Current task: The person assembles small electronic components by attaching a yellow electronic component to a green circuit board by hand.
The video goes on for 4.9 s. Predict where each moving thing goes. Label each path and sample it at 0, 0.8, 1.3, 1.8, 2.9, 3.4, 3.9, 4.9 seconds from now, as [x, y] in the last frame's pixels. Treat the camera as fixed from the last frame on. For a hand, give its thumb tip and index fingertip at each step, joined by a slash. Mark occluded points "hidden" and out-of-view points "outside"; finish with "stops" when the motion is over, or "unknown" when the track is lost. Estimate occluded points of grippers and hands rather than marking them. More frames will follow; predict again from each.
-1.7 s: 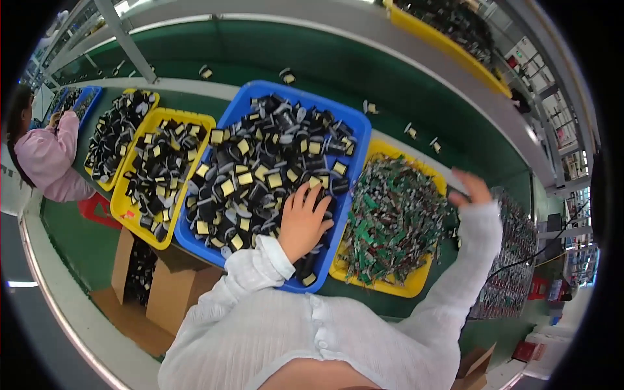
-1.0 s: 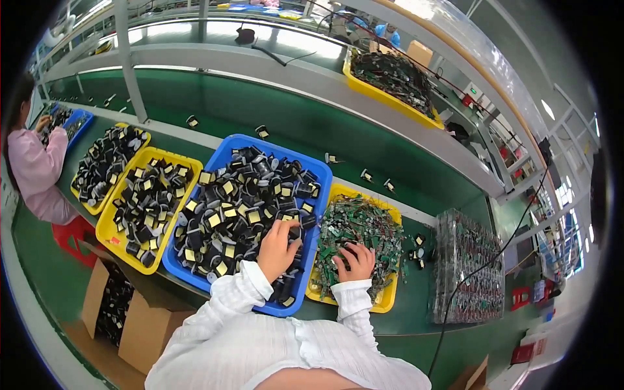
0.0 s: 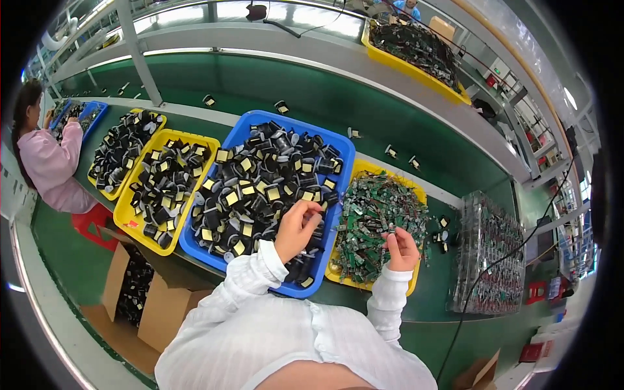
black plug component with yellow pad: [317, 210] [329, 227] [334, 227] [336, 221] [332, 228] [333, 231] [331, 230] [328, 241]
small green circuit board with wires: [389, 232] [342, 229] [345, 233] [350, 243] [341, 239] [335, 244] [337, 241] [339, 238]
left hand: [319, 217]/[319, 208] [330, 233]/[333, 222] [329, 235]/[331, 223] [330, 235]/[333, 223] [324, 230]/[329, 225] [323, 230]/[328, 228] [330, 243]/[331, 226] [326, 234]/[335, 229]
right hand: [388, 236]/[392, 228] [349, 230]/[344, 227] [340, 230]/[340, 232] [340, 235]/[346, 238] [335, 237]/[338, 235] [329, 241]/[331, 240] [340, 246]/[338, 239] [340, 246]/[344, 243]

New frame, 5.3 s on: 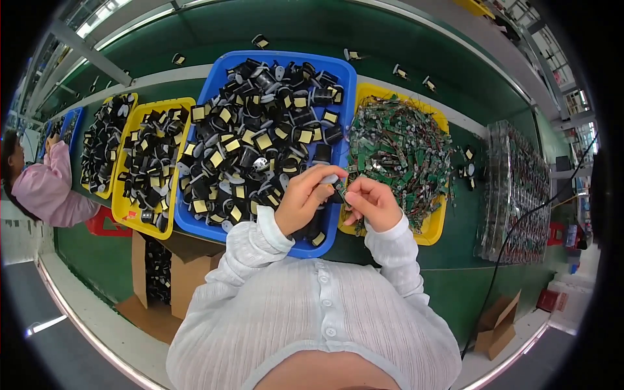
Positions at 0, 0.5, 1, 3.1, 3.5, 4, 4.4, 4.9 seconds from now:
black plug component with yellow pad: [336, 188] [338, 185] [340, 182] [455, 103] stops
black plug component with yellow pad: hidden hidden hidden hidden hidden hidden [361, 164] [314, 159]
left hand: [333, 186]/[341, 174] [335, 184]/[348, 165] [336, 191]/[350, 166] [330, 163]/[331, 162] [305, 113]/[302, 90] [283, 100]/[284, 94] [345, 178]/[351, 159] [320, 157]/[320, 151]
right hand: [347, 195]/[346, 198] [346, 195]/[349, 192] [346, 195]/[350, 192] [455, 106]/[456, 103] [473, 115]/[477, 102] [430, 202]/[436, 186] [422, 182]/[426, 171] [388, 140]/[394, 130]

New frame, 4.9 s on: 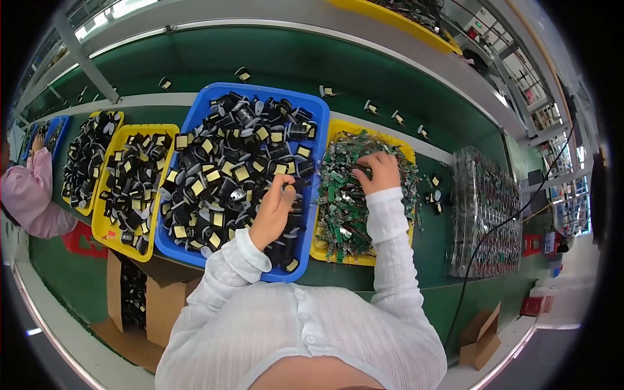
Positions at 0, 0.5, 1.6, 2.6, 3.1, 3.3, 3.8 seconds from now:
black plug component with yellow pad: [289, 190] [293, 195] [322, 206] stops
small green circuit board with wires: hidden [362, 147] [334, 202] [337, 206] [333, 210] [331, 213] [341, 206]
left hand: [294, 189]/[294, 183] [301, 195]/[298, 187] [317, 215]/[322, 202] [321, 219]/[326, 203] [316, 218]/[321, 204] [315, 217]/[319, 202] [317, 221]/[321, 209]
right hand: [357, 172]/[362, 163] [361, 155]/[360, 150] [332, 210]/[342, 198] [335, 211]/[344, 201] [332, 213]/[340, 214] [335, 211]/[343, 216] [345, 208]/[348, 206]

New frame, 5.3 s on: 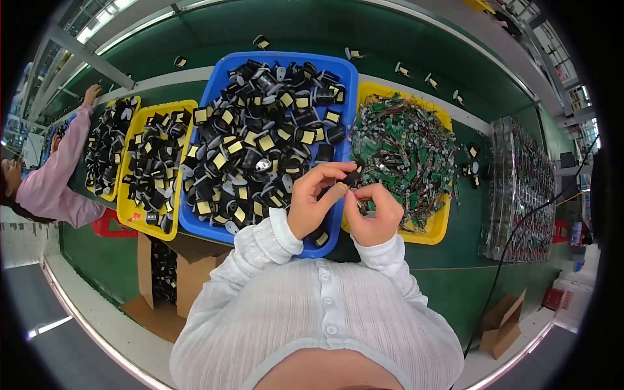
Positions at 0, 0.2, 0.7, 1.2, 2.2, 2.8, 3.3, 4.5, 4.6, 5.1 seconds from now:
black plug component with yellow pad: [351, 177] [351, 179] [349, 173] [347, 173] [333, 170] [316, 153] [325, 164] [341, 173] stops
small green circuit board with wires: [360, 200] [357, 201] [357, 195] [356, 188] [342, 193] [316, 174] [321, 183] [360, 192] [351, 189] [351, 189]
left hand: [343, 187]/[345, 175] [340, 185]/[344, 176] [338, 179]/[343, 173] [339, 176]/[345, 169] [337, 182]/[342, 165] [317, 158]/[325, 148] [322, 167]/[328, 153] [344, 185]/[344, 166] stops
right hand: [350, 192]/[360, 196] [345, 193]/[354, 194] [345, 192]/[351, 184] [345, 189]/[351, 182] [408, 198]/[422, 163] [508, 116]/[530, 121] [354, 188]/[357, 163] [349, 186]/[347, 178] [357, 177]/[348, 174] [352, 198]/[352, 184]

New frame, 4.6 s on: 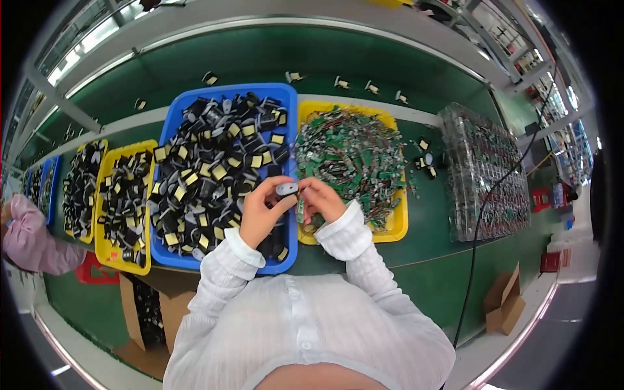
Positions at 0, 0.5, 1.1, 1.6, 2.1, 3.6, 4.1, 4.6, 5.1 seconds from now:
black plug component with yellow pad: [287, 190] [286, 190] [294, 196] [288, 196] [299, 197] [287, 190] [288, 189] [281, 190] [268, 177]
left hand: [293, 199]/[292, 181] [291, 200]/[291, 179] [295, 203]/[303, 186] [295, 204]/[304, 182] [301, 212]/[305, 185] [286, 199]/[290, 181] [289, 196]/[295, 177] [281, 194]/[288, 182] [276, 184]/[283, 172]
right hand: [307, 191]/[299, 190] [305, 211]/[304, 198] [310, 201]/[313, 196] [310, 206]/[314, 199] [311, 209]/[312, 210] [288, 208]/[297, 211] [292, 206]/[298, 207] [284, 210]/[291, 207] [279, 202]/[288, 199]

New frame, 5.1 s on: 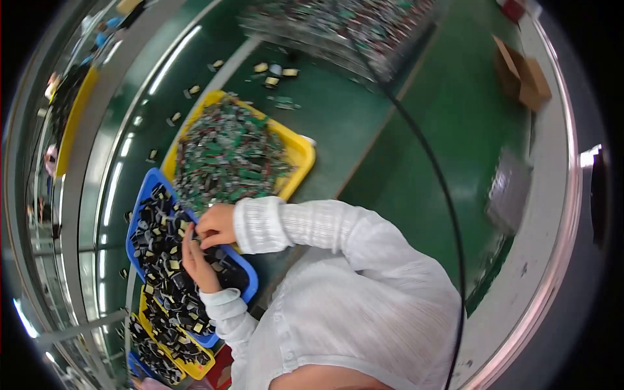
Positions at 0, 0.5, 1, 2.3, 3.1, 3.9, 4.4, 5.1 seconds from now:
black plug component with yellow pad: [196, 235] [148, 239] [147, 247] [129, 280] [198, 85] [113, 214] stops
left hand: [191, 240]/[191, 225] [160, 245]/[158, 228] [167, 251]/[168, 232] [205, 250]/[195, 229] [188, 246]/[164, 245] [174, 252]/[171, 258] [181, 253]/[175, 253] [187, 243]/[185, 248]
right hand: [205, 248]/[211, 237] [178, 256]/[181, 244] [199, 253]/[197, 246] [212, 250]/[212, 240] [225, 73]/[219, 69] [215, 159]/[207, 149] [189, 184]/[181, 187] [204, 194]/[203, 184]

